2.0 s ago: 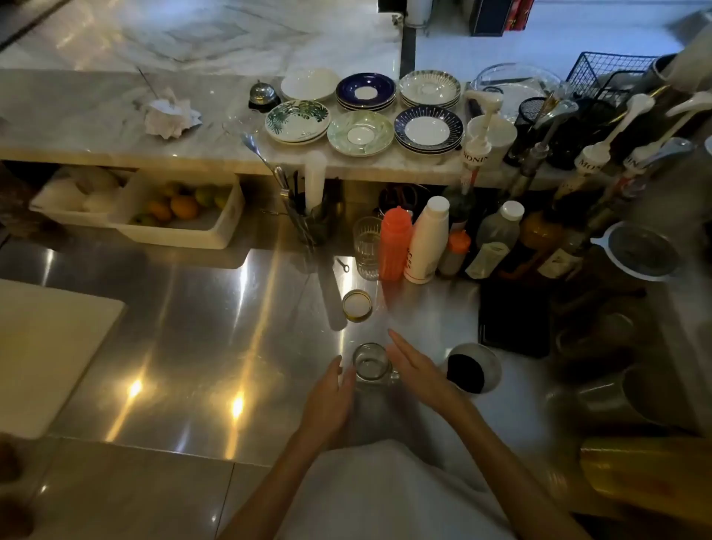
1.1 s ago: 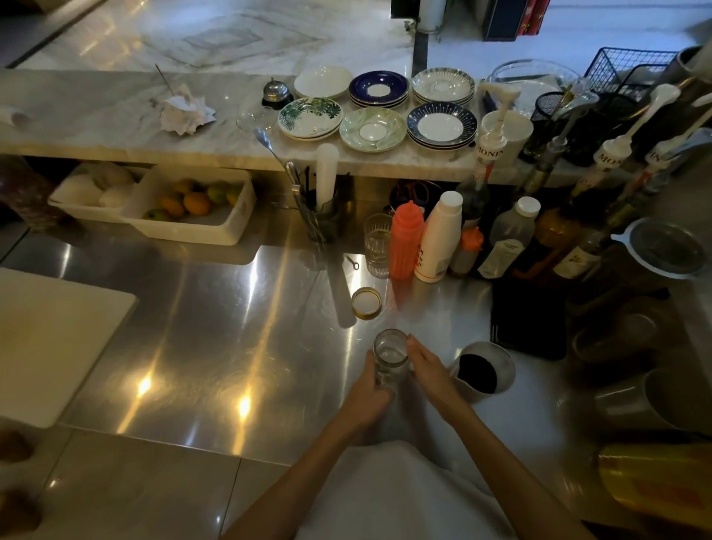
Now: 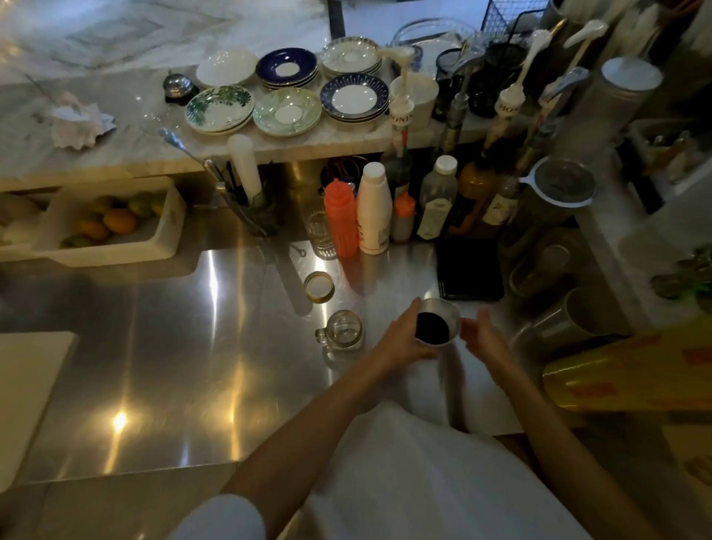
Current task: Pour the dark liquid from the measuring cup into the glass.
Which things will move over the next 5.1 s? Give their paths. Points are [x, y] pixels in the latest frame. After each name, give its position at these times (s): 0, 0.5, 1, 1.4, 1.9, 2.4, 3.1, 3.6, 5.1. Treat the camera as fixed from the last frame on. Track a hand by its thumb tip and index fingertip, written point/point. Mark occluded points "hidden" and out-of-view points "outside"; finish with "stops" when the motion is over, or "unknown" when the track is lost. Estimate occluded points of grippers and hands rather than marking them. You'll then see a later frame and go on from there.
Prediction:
small glass jar with handle: [344, 333] [344, 333] [344, 333] [344, 333] [344, 333] [352, 325] [364, 172] [368, 163] [391, 195]
clear plastic measuring cup: [436, 323] [418, 303] [419, 281] [423, 291] [451, 272] [444, 280] [445, 161] [425, 133] [444, 167]
left hand: [441, 354]/[417, 299] [427, 329]/[409, 281] [413, 299]/[410, 242] [413, 299]/[418, 251] [344, 353]/[325, 288] [371, 350]/[355, 313] [387, 216]/[367, 171] [397, 209]/[364, 157] [416, 229]/[387, 172]
right hand: [480, 308]/[456, 323] [455, 298]/[445, 300] [402, 319]/[433, 251] [416, 327]/[446, 248] [433, 288]/[454, 242] [428, 295]/[451, 244] [419, 181]/[440, 127] [405, 172]/[412, 107] [432, 197]/[433, 137]

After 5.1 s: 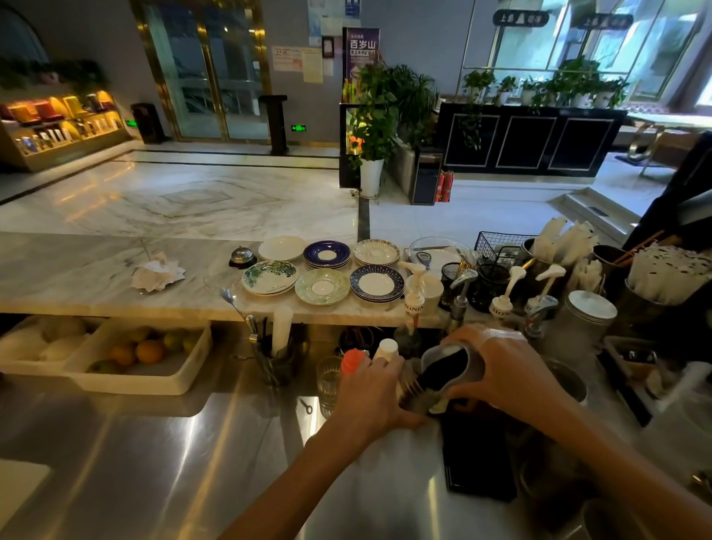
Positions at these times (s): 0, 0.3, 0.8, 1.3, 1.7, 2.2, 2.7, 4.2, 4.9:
small glass jar with handle: [409, 390] [409, 391] [406, 402] [406, 408] [410, 408] [409, 410] [404, 411] [394, 400] [379, 402]
clear plastic measuring cup: [451, 370] [451, 364] [445, 380] [443, 388] [448, 385] [445, 386] [443, 379] [423, 374] [409, 375]
left hand: [426, 413]/[403, 357] [425, 413]/[402, 357] [425, 421]/[404, 371] [425, 427]/[404, 385] [426, 429]/[405, 385] [424, 430]/[401, 385] [419, 429]/[397, 381] [419, 417]/[394, 378] [407, 417]/[383, 379]
right hand: [441, 393]/[442, 344] [440, 393]/[441, 339] [436, 399]/[436, 350] [438, 409]/[434, 358] [440, 408]/[438, 355] [438, 407]/[436, 354] [431, 409]/[432, 352] [420, 394]/[413, 347] [409, 396]/[399, 347]

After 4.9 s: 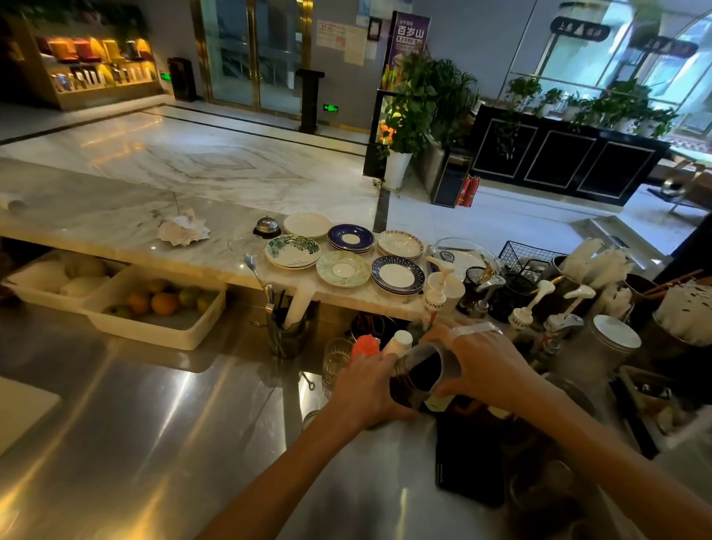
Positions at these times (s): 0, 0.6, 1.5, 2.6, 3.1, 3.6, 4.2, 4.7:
small glass jar with handle: [402, 389] [402, 381] [404, 387] [409, 383] [409, 387] [410, 391] [433, 367] [463, 381]
clear plastic measuring cup: [432, 369] [432, 357] [434, 361] [436, 362] [440, 361] [440, 369] [518, 329] [520, 355]
left hand: [420, 409]/[400, 368] [417, 405]/[395, 362] [421, 409]/[399, 370] [424, 409]/[400, 369] [426, 414]/[403, 375] [430, 414]/[408, 373] [461, 402]/[443, 344] [494, 411]/[473, 353]
right hand: [429, 389]/[425, 339] [428, 381]/[425, 332] [430, 384]/[424, 339] [425, 375]/[421, 346] [424, 383]/[420, 344] [434, 398]/[419, 343] [499, 386]/[510, 288] [512, 371]/[499, 310]

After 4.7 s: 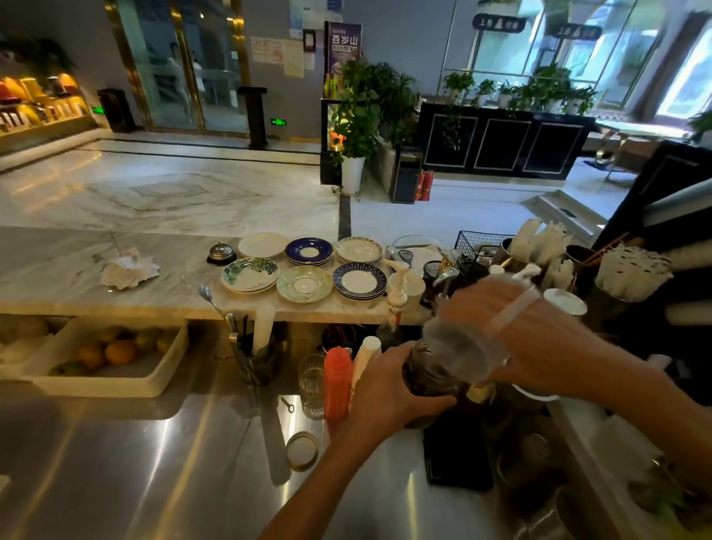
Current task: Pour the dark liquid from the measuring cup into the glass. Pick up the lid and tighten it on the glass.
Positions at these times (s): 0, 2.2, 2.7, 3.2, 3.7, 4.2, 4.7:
small glass jar with handle: [426, 379] [302, 512] stops
clear plastic measuring cup: [467, 346] [386, 488] [397, 519] [395, 514] [397, 509] stops
left hand: [456, 403]/[431, 349] [400, 519]/[383, 448] outside/[385, 463] [396, 533]/[378, 484] [289, 442]/[277, 435] [318, 464]/[300, 435] [291, 427]/[302, 461]

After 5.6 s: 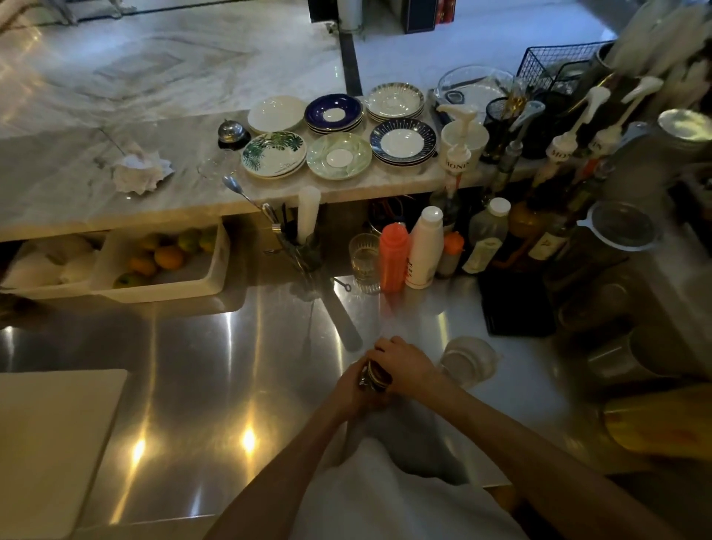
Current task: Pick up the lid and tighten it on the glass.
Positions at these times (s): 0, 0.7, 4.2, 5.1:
small glass jar with handle: [375, 380] [377, 377] [369, 368] [386, 314]
clear plastic measuring cup: [467, 362] [467, 362] [467, 362] [450, 305]
gold metal jar lid: [379, 372] [386, 364] [371, 356] [381, 305]
left hand: [389, 399]/[382, 362] [396, 391]/[381, 361] [375, 367]/[369, 342] [398, 328]/[374, 287]
right hand: [382, 384]/[369, 351] [381, 381]/[398, 344] [370, 376]/[360, 337] [440, 311]/[436, 289]

